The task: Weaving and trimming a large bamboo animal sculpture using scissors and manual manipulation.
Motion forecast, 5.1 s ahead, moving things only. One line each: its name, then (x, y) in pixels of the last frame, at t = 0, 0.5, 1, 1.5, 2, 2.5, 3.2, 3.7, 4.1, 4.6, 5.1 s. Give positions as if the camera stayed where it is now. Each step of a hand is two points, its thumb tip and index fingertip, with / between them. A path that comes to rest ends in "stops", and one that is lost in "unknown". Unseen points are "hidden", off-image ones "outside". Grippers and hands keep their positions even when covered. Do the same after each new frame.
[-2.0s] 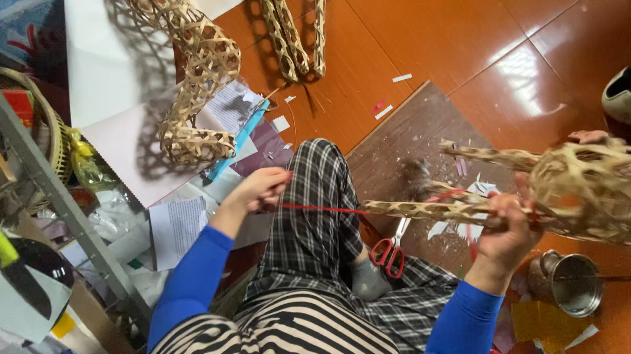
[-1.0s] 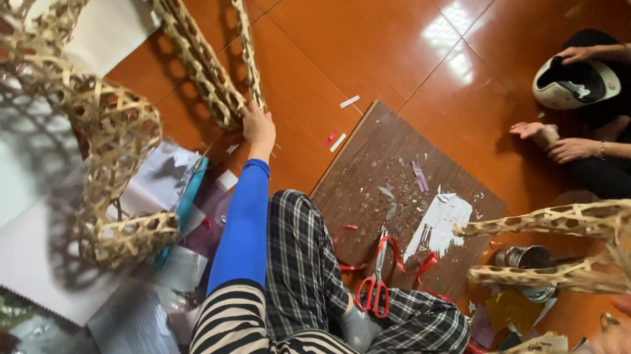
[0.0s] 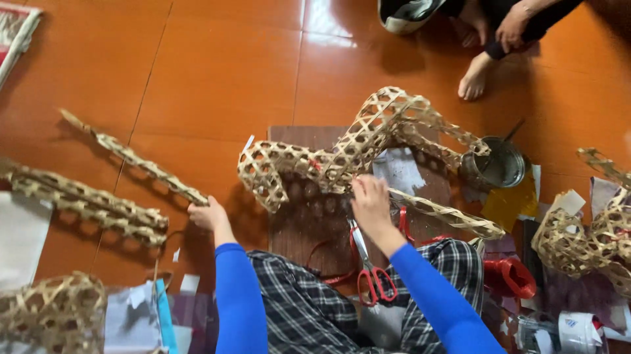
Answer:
woven bamboo horse frame: (360, 143) (325, 140) stops
woven bamboo leg tube: (138, 162) (161, 167) (181, 199) (43, 274) (83, 322) outside outside outside outside (206, 263) (263, 216)
red-handled scissors: (370, 270) (367, 255) (363, 257) (411, 307) outside outside outside outside (263, 337) outside outside
left hand: (208, 195)/(192, 202) (214, 195)/(215, 195) (222, 216)/(223, 216) (205, 243)/(184, 233) (201, 266)/(186, 257) (180, 283)/(183, 292) (149, 323)/(151, 319) (127, 342)/(124, 338) outside/(134, 325) (224, 279)/(224, 258) (263, 266)/(260, 246)
right hand: (353, 196)/(353, 179) (355, 265)/(363, 262) (356, 271)/(357, 246) (394, 309)/(371, 278) (280, 327)/(276, 285) (236, 335)/(236, 298) (239, 326)/(225, 320) (240, 330)/(234, 325) (277, 280)/(277, 258) (278, 278)/(271, 273) (276, 274)/(274, 273)

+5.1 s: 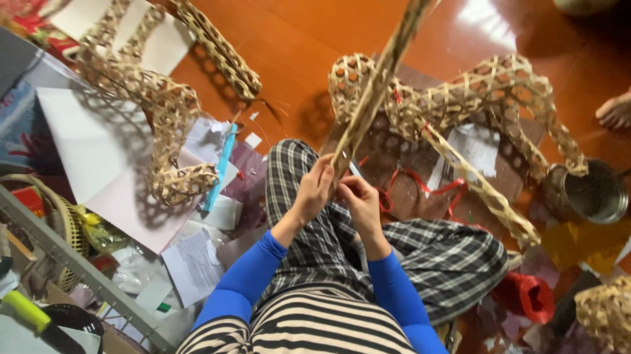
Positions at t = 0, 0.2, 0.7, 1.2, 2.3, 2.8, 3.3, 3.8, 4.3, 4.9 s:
woven bamboo horse frame: (454, 100) (454, 100) (454, 100) (454, 100) (456, 123) (487, 114) (500, 94) (498, 109) (489, 115) (464, 97)
woven bamboo leg tube: (383, 77) (403, 61) (476, 146) (438, 67) (239, 137) (251, 145) (325, 138) (275, 134) (251, 120) (340, 140)
left hand: (334, 166)/(340, 153) (337, 172)/(344, 157) (363, 196)/(370, 180) (349, 175)/(357, 163) (135, 152)/(120, 109) (220, 149)/(214, 109) (383, 162)/(396, 140) (395, 154)/(396, 143) (397, 140)/(394, 136) (424, 128)/(416, 118)
right hand: (336, 186)/(335, 184) (340, 185)/(351, 179) (345, 197)/(349, 194) (362, 175)/(362, 152) (413, 164)/(421, 152) (448, 137)/(457, 124) (516, 164)/(541, 138) (484, 185)/(526, 163) (478, 184)/(513, 160) (464, 163)/(488, 146)

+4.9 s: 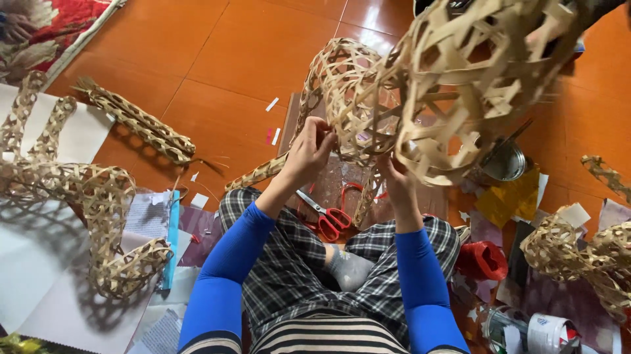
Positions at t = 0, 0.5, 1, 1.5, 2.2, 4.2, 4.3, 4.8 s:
woven bamboo horse frame: (365, 103) (360, 102) (363, 98) (387, 103) (405, 126) (408, 110) (398, 108) (399, 128)
woven bamboo leg tube: (271, 169) (266, 171) (249, 174) (270, 171) (287, 166) hidden hidden (327, 160)
left hand: (339, 137)/(330, 131) (315, 150)/(314, 141) (321, 148)/(315, 140) (346, 146)/(340, 137) (355, 152)/(351, 136) (356, 131)/(361, 137) (349, 121)/(355, 124) (355, 123)/(362, 119)
right hand: (387, 157)/(400, 137) (370, 156)/(381, 140) (376, 147)/(379, 142) (391, 162)/(411, 133) (416, 161)/(424, 141) (463, 145)/(452, 121) (457, 158)/(443, 135) (429, 159)/(416, 152)

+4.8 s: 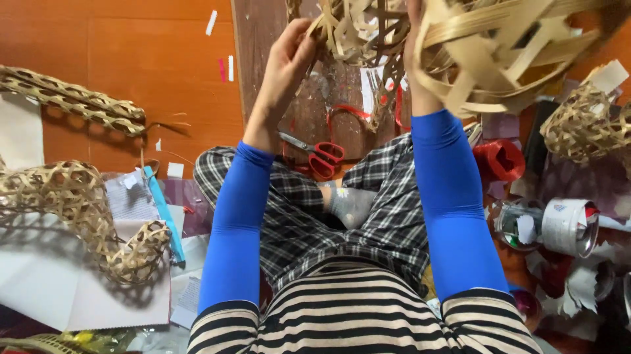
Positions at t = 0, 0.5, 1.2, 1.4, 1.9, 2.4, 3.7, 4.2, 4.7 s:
woven bamboo horse frame: (380, 29) outside (356, 27) (369, 45) (353, 3) outside outside outside outside
woven bamboo leg tube: (299, 103) (261, 129) (285, 120) (290, 121) (288, 106) (272, 107) (271, 105) (271, 111) hidden
left hand: (319, 42)/(327, 32) (332, 75)/(327, 61) (300, 40)/(318, 49) (288, 33)/(308, 46) (289, 15)/(312, 49) (262, 8)/(287, 49) (270, 13)/(292, 54) (276, 16)/(296, 57) (275, 17)/(286, 56)
right hand: (427, 61)/(409, 54) (422, 5)/(415, 4) (383, 40)/(387, 25) (387, 41)/(388, 27) (390, 44)/(386, 20) (383, 32)/outside unknown

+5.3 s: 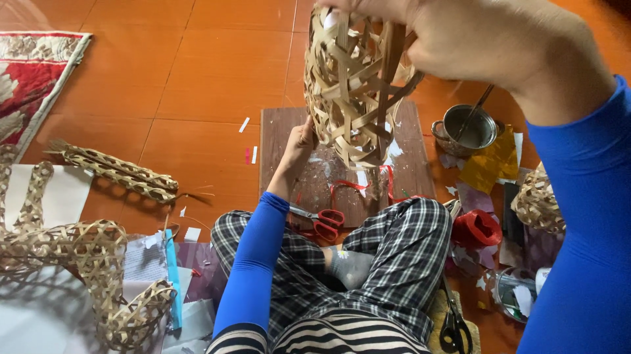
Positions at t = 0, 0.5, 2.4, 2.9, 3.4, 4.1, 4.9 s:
woven bamboo horse frame: (353, 88) (352, 89) (403, 147) (305, 158) (161, 176) (199, 234) (199, 235)
woven bamboo leg tube: hidden hidden hidden hidden (145, 229) (230, 346) (256, 334)
red-handled scissors: (320, 220) (320, 220) (320, 220) (320, 220) (296, 223) (314, 192) (307, 208)
red plastic ribbon strip: (355, 186) (355, 186) (355, 186) (355, 186) (355, 186) (355, 186) (354, 214)
left hand: (309, 115)/(317, 142) (306, 115)/(311, 141) (317, 119)/(328, 134) unknown
right hand: (433, 43)/(342, 2) (413, 90)/outside unknown

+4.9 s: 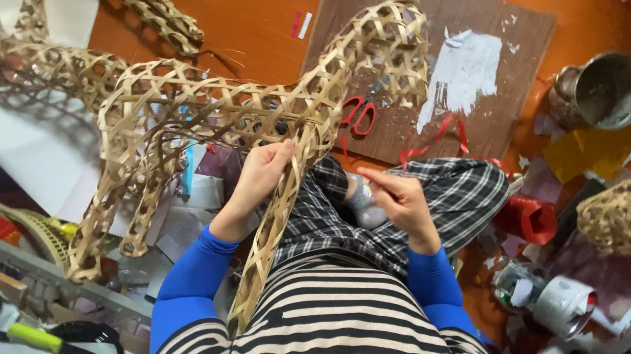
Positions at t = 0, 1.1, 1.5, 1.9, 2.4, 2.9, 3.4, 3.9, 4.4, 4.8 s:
woven bamboo horse frame: (232, 110) (227, 110) (225, 105) (229, 108) (229, 116) (238, 119) (238, 112) (248, 114) (225, 117) (239, 117)
red plastic ribbon strip: (419, 152) (335, 168) (319, 164) (316, 162) (315, 162) (310, 175) (292, 182) (309, 177) (289, 173) (297, 175)
left hand: (288, 144)/(293, 166) (288, 160)/(304, 154) (288, 160)/(302, 152) (292, 162)/(294, 160) (309, 137)/(309, 147) (311, 162)/(324, 154) (321, 165)/(312, 160) (319, 147)/(314, 149) (310, 151)/(308, 165) (317, 149)/(313, 159)
right hand: (372, 190)/(361, 172) (354, 169)/(345, 163) (335, 163)/(325, 161) (330, 159)/(325, 163) (328, 154)/(321, 159) (336, 152)/(324, 143) (322, 173)/(321, 165) (324, 156)/(319, 150) (328, 156)/(328, 155) (315, 173)/(306, 172)

